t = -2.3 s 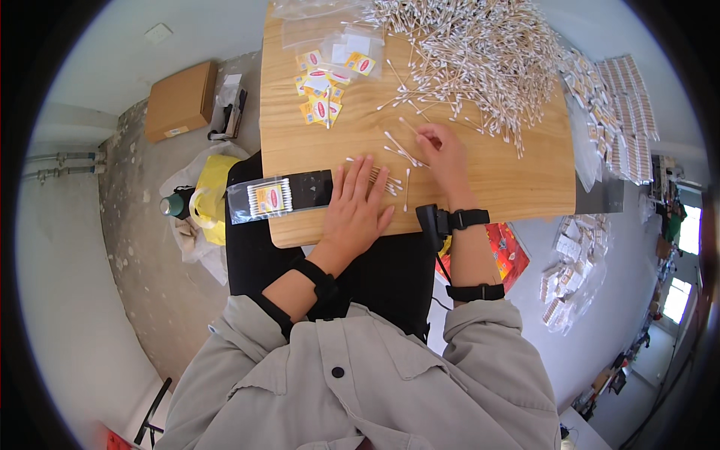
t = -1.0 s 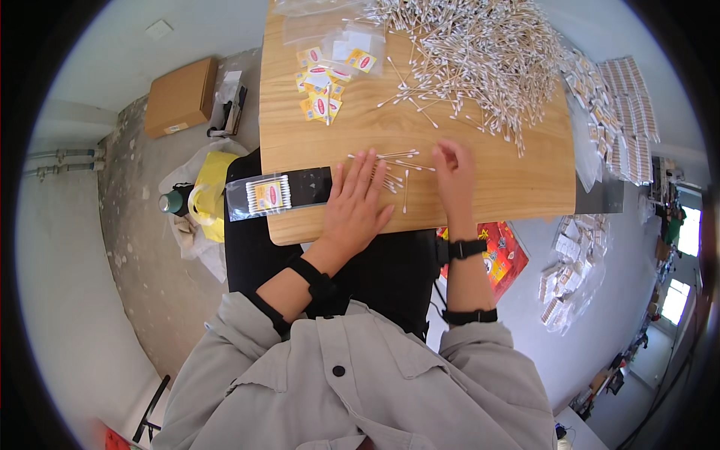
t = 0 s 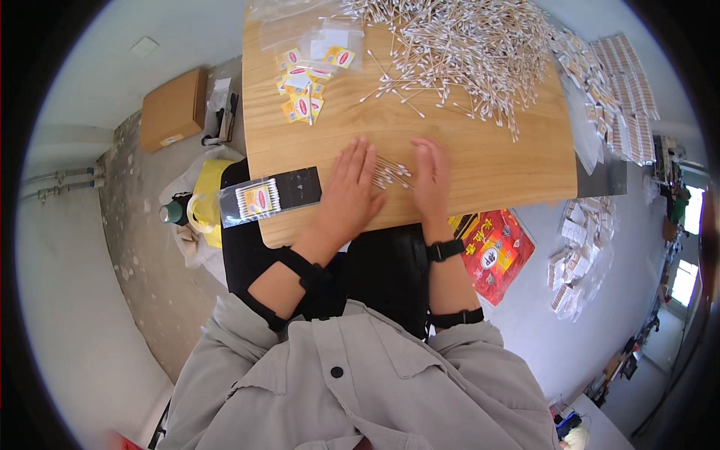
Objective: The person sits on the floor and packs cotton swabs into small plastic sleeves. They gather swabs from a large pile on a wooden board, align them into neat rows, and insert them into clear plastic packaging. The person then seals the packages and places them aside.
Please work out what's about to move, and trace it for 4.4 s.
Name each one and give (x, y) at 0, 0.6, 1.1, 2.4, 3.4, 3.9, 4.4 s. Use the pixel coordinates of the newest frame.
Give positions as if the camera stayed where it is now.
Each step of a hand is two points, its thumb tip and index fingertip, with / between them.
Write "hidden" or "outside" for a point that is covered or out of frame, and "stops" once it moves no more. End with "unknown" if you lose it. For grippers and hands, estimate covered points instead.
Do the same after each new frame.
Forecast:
flat black guide plate: (297, 188) (297, 188) (297, 188) (297, 188) (297, 188) (273, 192) (275, 193)
bunch of cotton swabs: (385, 173) (379, 172) (371, 167) hidden (358, 175) (311, 183) (310, 184)
left hand: (380, 194)/(372, 144) (378, 193)/(353, 135) (364, 173)/(336, 127) (368, 207)/(368, 166) (372, 204)/(344, 155) (338, 211)/(297, 164) (339, 210)/(300, 165)
right hand: (417, 149)/(414, 143) (421, 150)/(412, 133) (429, 149)/(412, 132) (313, 116)/(324, 108) (390, 145)/(375, 132) (333, 144)/(320, 135) (328, 152)/(326, 127)

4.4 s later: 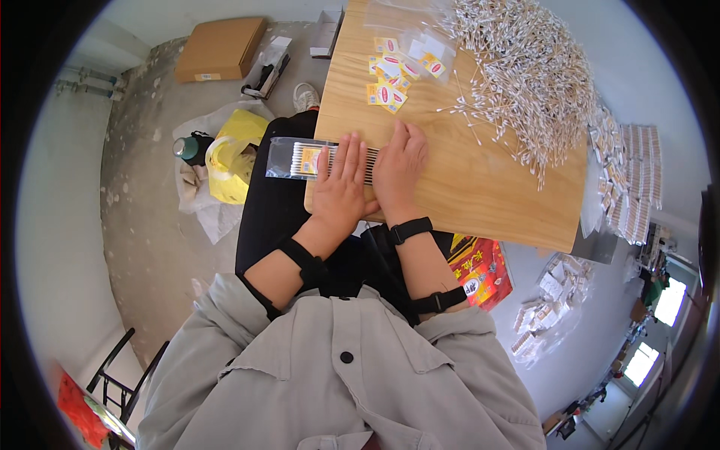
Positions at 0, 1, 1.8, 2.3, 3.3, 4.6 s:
right hand: (392, 143)/(400, 120) (407, 145)/(412, 122) (392, 146)/(407, 127) (395, 141)/(406, 119) (392, 136)/(395, 118) (379, 137)/(378, 117)

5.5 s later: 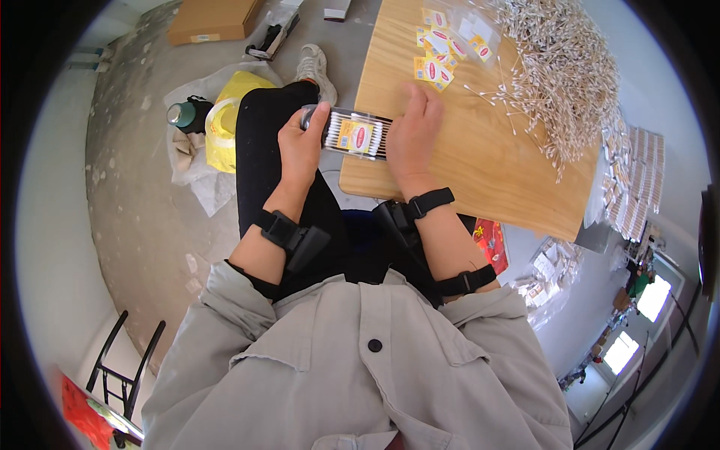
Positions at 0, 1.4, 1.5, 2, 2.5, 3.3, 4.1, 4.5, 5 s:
clear plastic swab sleeve with yellow label: (349, 134) (335, 128) (335, 129) (346, 132) stops
flat black guide plate: (382, 138) (376, 134) (376, 134) (378, 136) (388, 139) (400, 146) (393, 142) (390, 139) (396, 141)
bunch of cotton swabs: (379, 137) (372, 134) (373, 134) (372, 135) (380, 138) (355, 134) hidden hidden hidden
bunch of cotton swabs: hidden hidden hidden hidden hidden hidden hidden (494, 110) (472, 126)
left hand: (328, 107)/(326, 113) (366, 154)/(368, 150) (365, 154)/(368, 151) (312, 101)/(307, 101) (323, 106)/(333, 118) (328, 109)/(332, 121) (300, 125)/(279, 110) (419, 173)/(431, 143) (453, 173)/(463, 134)
right hand: (405, 111)/(410, 85) (396, 105)/(402, 84) (396, 105)/(401, 84) (398, 107)/(400, 82) (420, 125)/(416, 105) (386, 119)/(389, 97) (481, 127)/(508, 128) (485, 105)/(492, 103) (485, 122)/(492, 108)

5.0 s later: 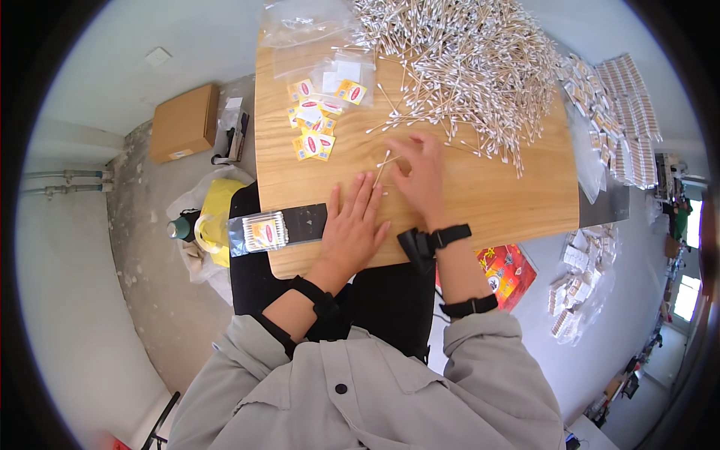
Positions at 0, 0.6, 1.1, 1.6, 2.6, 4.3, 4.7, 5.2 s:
bunch of cotton swabs: (384, 171) (380, 186) (380, 184) (376, 174) hidden (372, 196) stops
right hand: (398, 159)/(395, 142) (387, 186)/(388, 179) (400, 128)/(403, 115) (390, 157)/(393, 143) (430, 150)/(434, 137) (398, 179)/(392, 162) (400, 180)/(395, 167) (379, 191)/(384, 180)

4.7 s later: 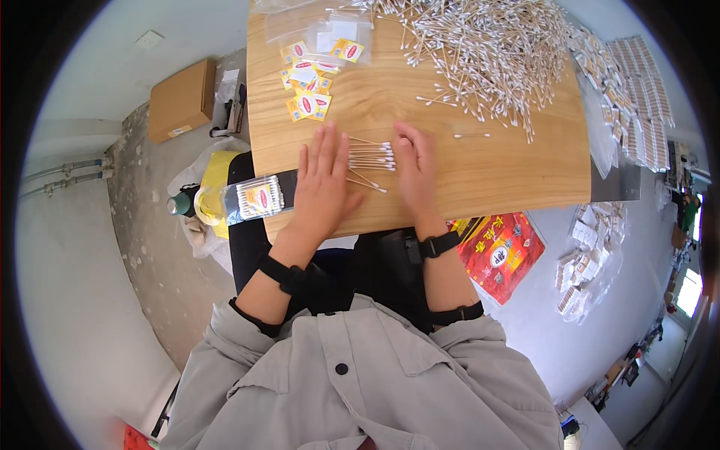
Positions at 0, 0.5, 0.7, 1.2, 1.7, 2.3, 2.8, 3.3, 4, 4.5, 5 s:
left hand: (361, 192)/(344, 134) (372, 185)/(351, 139) (376, 181)/(349, 136) (381, 188)/(354, 134) (383, 196)/(358, 141) unknown
right hand: (402, 139)/(397, 126) (380, 152)/(385, 139) (378, 150)/(383, 138) (377, 148)/(383, 140) (383, 151)/(387, 143) (387, 159)/(393, 154) (390, 157)/(393, 152) (409, 143)/(412, 130) (385, 155)/(390, 136) (432, 141)/(417, 128) (405, 142)/(390, 124)

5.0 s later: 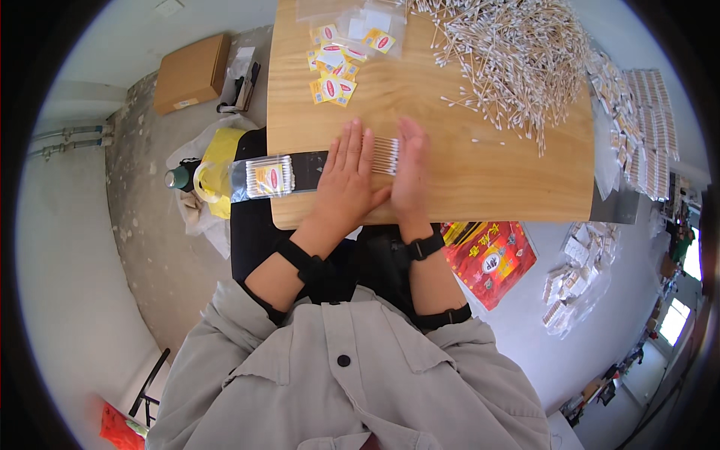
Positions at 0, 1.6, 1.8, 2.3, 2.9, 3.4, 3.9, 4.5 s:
clear plastic swab sleeve with yellow label: (264, 177) (264, 177) (264, 177) (257, 180) (258, 179) (276, 177) stops
flat black guide plate: (309, 170) (309, 170) (309, 170) (299, 172) (295, 174) (311, 172) (313, 173) (304, 173)
bunch of cotton swabs: (379, 155) (368, 165) (346, 167) (326, 167) (322, 169) (319, 170) (319, 172) (309, 173)
left hand: (386, 188)/(367, 128) (382, 199)/(358, 145) (362, 195)/(335, 148) (354, 207)/(315, 150) (353, 207)/(313, 151) (253, 152)/(260, 163) (258, 156)/(268, 165) (254, 155)/(263, 171)
right hand: (423, 140)/(408, 120) (394, 140)/(384, 126) (365, 139)/(355, 127) (363, 133)/(375, 111) (341, 133)/(343, 113) (346, 137)/(339, 113) (341, 137)/(338, 115) (326, 141)/(324, 118)

